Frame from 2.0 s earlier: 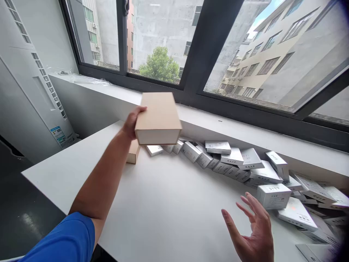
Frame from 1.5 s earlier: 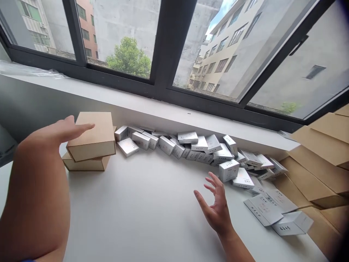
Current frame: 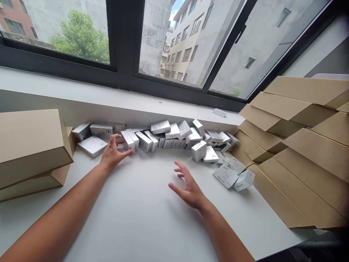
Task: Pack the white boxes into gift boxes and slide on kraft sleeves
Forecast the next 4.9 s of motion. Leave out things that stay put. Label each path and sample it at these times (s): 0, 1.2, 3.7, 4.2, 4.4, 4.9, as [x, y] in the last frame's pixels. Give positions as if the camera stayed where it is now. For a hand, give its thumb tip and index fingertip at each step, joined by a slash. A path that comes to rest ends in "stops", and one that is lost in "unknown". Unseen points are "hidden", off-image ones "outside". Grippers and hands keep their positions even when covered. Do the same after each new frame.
kraft gift box: [345, 107] [345, 107] hidden hidden hidden [197, 206]
pair of small white boxes: [130, 140] [141, 143] [155, 191] [141, 185] [124, 166] [120, 160]
left hand: [134, 151]/[122, 137] [144, 145]/[147, 135] [164, 192]/[158, 178] [142, 188]/[148, 170] [133, 173]/[136, 158] [175, 198]/[173, 168]

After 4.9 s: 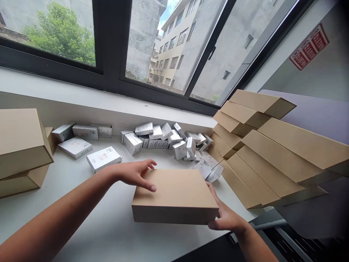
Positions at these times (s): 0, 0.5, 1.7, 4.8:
kraft gift box: [173, 195] [171, 209] [175, 217] [174, 232]
pair of small white boxes: [133, 143] [133, 143] [133, 143] [155, 143]
left hand: [153, 188]/[155, 165] [155, 187]/[151, 173] [157, 213]/[150, 198] unknown
right hand: [209, 223]/[195, 184] [183, 182]/[172, 178] [184, 184]/[187, 197] [164, 137]/[160, 141]

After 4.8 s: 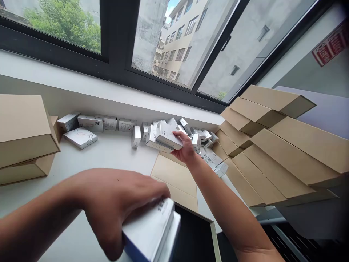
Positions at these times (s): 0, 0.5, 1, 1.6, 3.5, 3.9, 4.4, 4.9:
kraft gift box: [185, 226] [185, 226] [185, 226] [185, 226] [185, 226] [185, 226] [150, 200] [147, 197]
pair of small white boxes: hidden [162, 216] [151, 201] [145, 200] stops
pair of small white boxes: [165, 137] [208, 184] [189, 200] [185, 189] [177, 183] [170, 188] [167, 203] [162, 198]
right hand: [172, 131]/[167, 135] [218, 176]/[203, 171] [199, 191]/[195, 182] [199, 182]/[192, 178] [187, 202]/[185, 164] [161, 214]/[169, 173] [182, 225]/[174, 201] [165, 218]/[162, 182]

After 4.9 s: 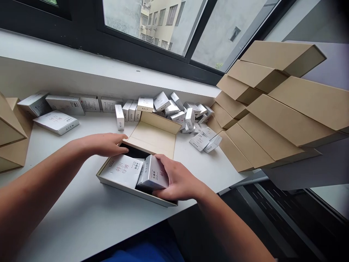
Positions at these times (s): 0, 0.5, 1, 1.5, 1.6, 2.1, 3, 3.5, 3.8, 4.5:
kraft gift box: [139, 175] [145, 177] [145, 177] [145, 177] [145, 177] [145, 177] [148, 174] [153, 178] stops
pair of small white boxes: [123, 172] [123, 172] [123, 172] [123, 172] [123, 172] [123, 172] [123, 172] [142, 173] [142, 179] [137, 181]
pair of small white boxes: [153, 174] [184, 160] [178, 162] [195, 161] [189, 169] [162, 173] [162, 172] [175, 174] [177, 170] [172, 179]
left hand: [129, 150]/[129, 141] [146, 186]/[160, 162] [161, 190]/[157, 177] [165, 165]/[159, 159] [165, 153]/[157, 152] [163, 149]/[158, 158] [139, 149]/[138, 150] [162, 177]/[154, 173] [160, 195]/[154, 178] [136, 137]/[131, 128]
right hand: [157, 192]/[153, 159] [201, 165]/[165, 144] [189, 175]/[160, 140] [187, 185]/[188, 131] [175, 187]/[185, 135] [166, 188]/[166, 142] [173, 184]/[165, 169] [181, 194]/[167, 164] [183, 188]/[174, 158] [177, 154]/[174, 138]

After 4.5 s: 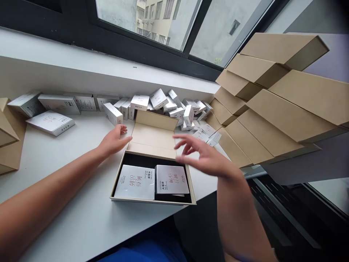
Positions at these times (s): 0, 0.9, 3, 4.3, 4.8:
kraft gift box: [154, 180] [154, 178] hidden outside outside
small white box: [113, 114] [113, 114] [113, 114] [121, 114] [114, 106]
left hand: [134, 137]/[129, 129] [109, 135]/[109, 136] unknown
right hand: [176, 155]/[173, 138] [176, 117]/[180, 122] outside/[4, 86] [154, 120]/[154, 117] [149, 119]/[151, 117]

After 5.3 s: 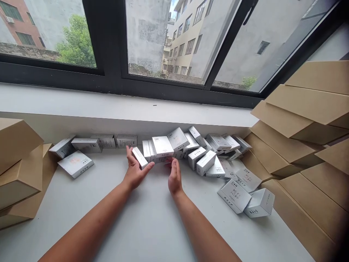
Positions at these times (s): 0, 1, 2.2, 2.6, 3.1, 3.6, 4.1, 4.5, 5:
small white box: [140, 157] [145, 219] [147, 253] [118, 162] [124, 164] [130, 175] [135, 183] [136, 192] [134, 203]
small white box: [146, 150] [145, 173] [151, 171] [153, 174] [147, 179] [158, 166] [135, 178] [134, 184] [134, 194]
small white box: [162, 146] [162, 146] [162, 146] [162, 146] [162, 146] [162, 146] [162, 146] [149, 146] [125, 162]
left hand: [153, 163]/[136, 148] [147, 150]/[146, 157] outside/[151, 221] [118, 167]/[119, 158] [123, 173]/[118, 159] [134, 189]/[128, 162] [137, 191]/[134, 167] [133, 200]/[134, 172] [121, 171]/[118, 157]

